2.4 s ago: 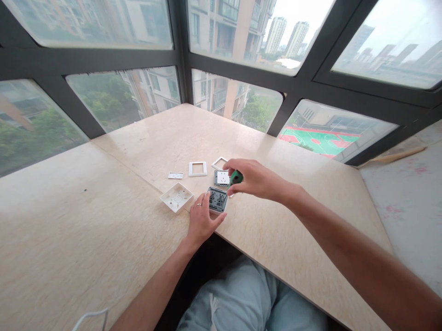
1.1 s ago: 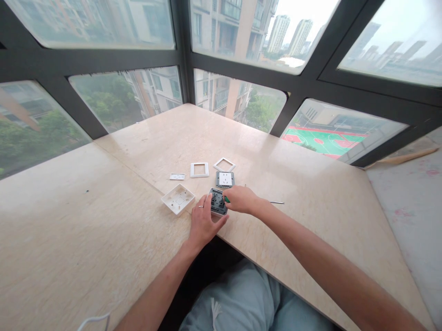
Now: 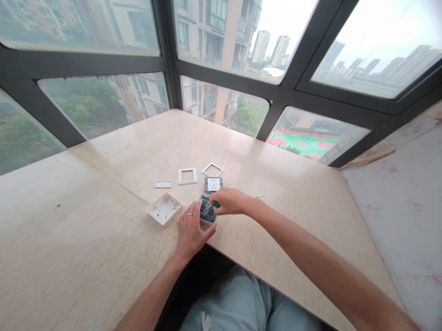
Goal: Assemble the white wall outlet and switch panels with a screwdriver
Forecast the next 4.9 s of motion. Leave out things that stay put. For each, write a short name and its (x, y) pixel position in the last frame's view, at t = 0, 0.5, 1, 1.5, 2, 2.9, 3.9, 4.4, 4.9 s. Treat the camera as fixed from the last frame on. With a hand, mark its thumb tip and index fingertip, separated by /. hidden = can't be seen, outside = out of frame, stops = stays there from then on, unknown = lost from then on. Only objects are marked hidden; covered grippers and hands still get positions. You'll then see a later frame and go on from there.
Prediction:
green-handled screwdriver: (218, 204) (235, 194) (232, 189) (203, 186) (201, 188) (198, 190) (199, 187) (202, 186) (206, 190)
right hand: (216, 210)/(215, 209) (229, 199)/(231, 193) (220, 161)/(221, 171) (197, 162)/(203, 171) (195, 166)/(202, 176) (201, 191)/(190, 194) (201, 193)/(182, 181) (208, 189)/(189, 182) (201, 179)/(207, 180)

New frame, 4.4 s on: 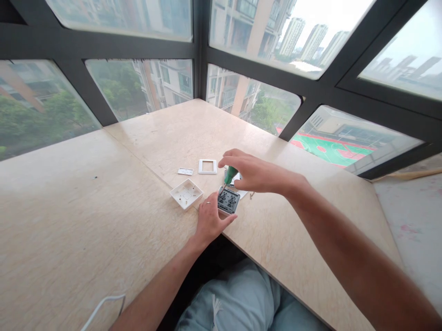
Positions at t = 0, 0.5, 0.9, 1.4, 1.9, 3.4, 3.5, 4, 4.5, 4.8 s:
right hand: (235, 180)/(217, 172) (229, 170)/(233, 172) (215, 171)/(224, 166) (218, 171)/(227, 164) (214, 180)/(212, 166) (222, 195)/(221, 191) (221, 201)/(222, 190) (220, 195)/(220, 197) (220, 193)/(220, 196) (223, 192)/(221, 195)

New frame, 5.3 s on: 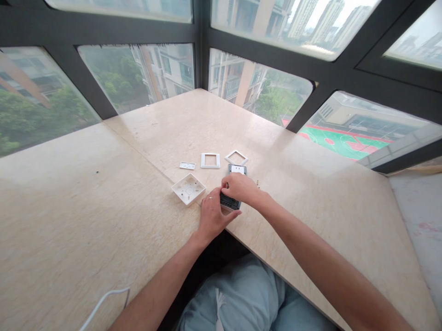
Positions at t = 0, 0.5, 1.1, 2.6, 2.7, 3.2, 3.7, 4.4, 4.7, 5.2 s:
green-handled screwdriver: hidden hidden hidden (281, 207) (285, 213) (294, 229) stops
white plastic mounting box: (228, 209) (227, 209) (226, 210) (234, 206) (236, 206) (254, 210) (271, 220) (294, 222) stops
right hand: (225, 188)/(223, 191) (225, 187)/(223, 189) (225, 190)/(224, 190) (261, 186)/(261, 186) (264, 189)/(264, 190) (283, 199)/(285, 203) (288, 200)/(288, 204) stops

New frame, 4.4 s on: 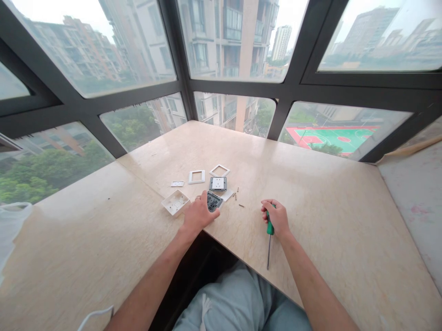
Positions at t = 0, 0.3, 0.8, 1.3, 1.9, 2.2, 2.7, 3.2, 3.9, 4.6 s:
green-handled screwdriver: (270, 230) (270, 230) (270, 231) (270, 231) (269, 231) (270, 231) (270, 231) (268, 221) (248, 218) (243, 208)
dark gray switch module: (213, 201) (215, 201) (213, 201) (204, 189) (198, 187) (199, 187) (198, 186) (195, 189) stops
left hand: (216, 208)/(206, 193) (216, 208)/(210, 198) (213, 209)/(208, 199) (208, 196)/(201, 182) (202, 192)/(194, 186) (202, 193)/(195, 186) (203, 186)/(198, 181) (265, 250)/(259, 230) (244, 223)/(244, 224) (237, 216)/(239, 216)
right hand: (261, 202)/(264, 205) (262, 202)/(264, 205) (261, 203)/(263, 205) (261, 202)/(263, 205) (261, 202)/(263, 205) (261, 202)/(263, 205) (261, 202)/(263, 205) (274, 195)/(272, 201) (254, 205)/(257, 200) (258, 207)/(259, 200)

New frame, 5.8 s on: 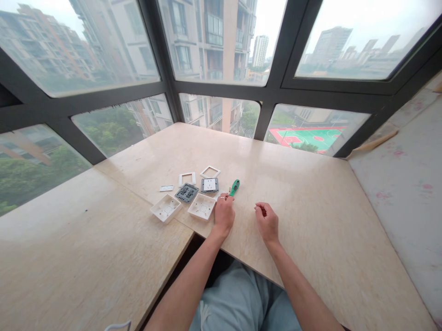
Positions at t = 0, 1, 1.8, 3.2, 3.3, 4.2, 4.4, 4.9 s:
left hand: (226, 204)/(235, 200) (257, 222)/(264, 223) (254, 218)/(260, 220) stops
right hand: (257, 207)/(255, 206) (314, 232)/(313, 231) (329, 236)/(323, 237) (324, 234)/(326, 237) stops

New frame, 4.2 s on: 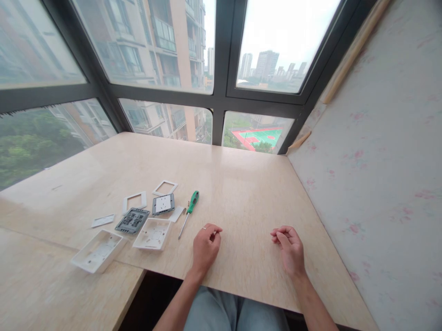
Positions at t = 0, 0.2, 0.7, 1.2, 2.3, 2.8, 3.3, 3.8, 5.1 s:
white plastic mounting box: (153, 234) (153, 234) (153, 234) (153, 234) (146, 241) (227, 230) (257, 235) (256, 232) (254, 237)
left hand: (215, 234)/(221, 234) (215, 234)/(221, 234) (215, 236)/(221, 235) (214, 237)/(221, 237) (155, 248)/(125, 243) (231, 245)/(207, 225) (262, 247)/(244, 229) (253, 249)/(246, 232) (212, 242)/(218, 238)
right hand: (275, 231)/(279, 233) (275, 231)/(278, 233) (274, 231)/(277, 233) (274, 232)/(277, 232) (274, 232)/(276, 232) (275, 233)/(276, 234) (272, 237)/(269, 230) (271, 239)/(267, 239) (276, 242)/(275, 241)

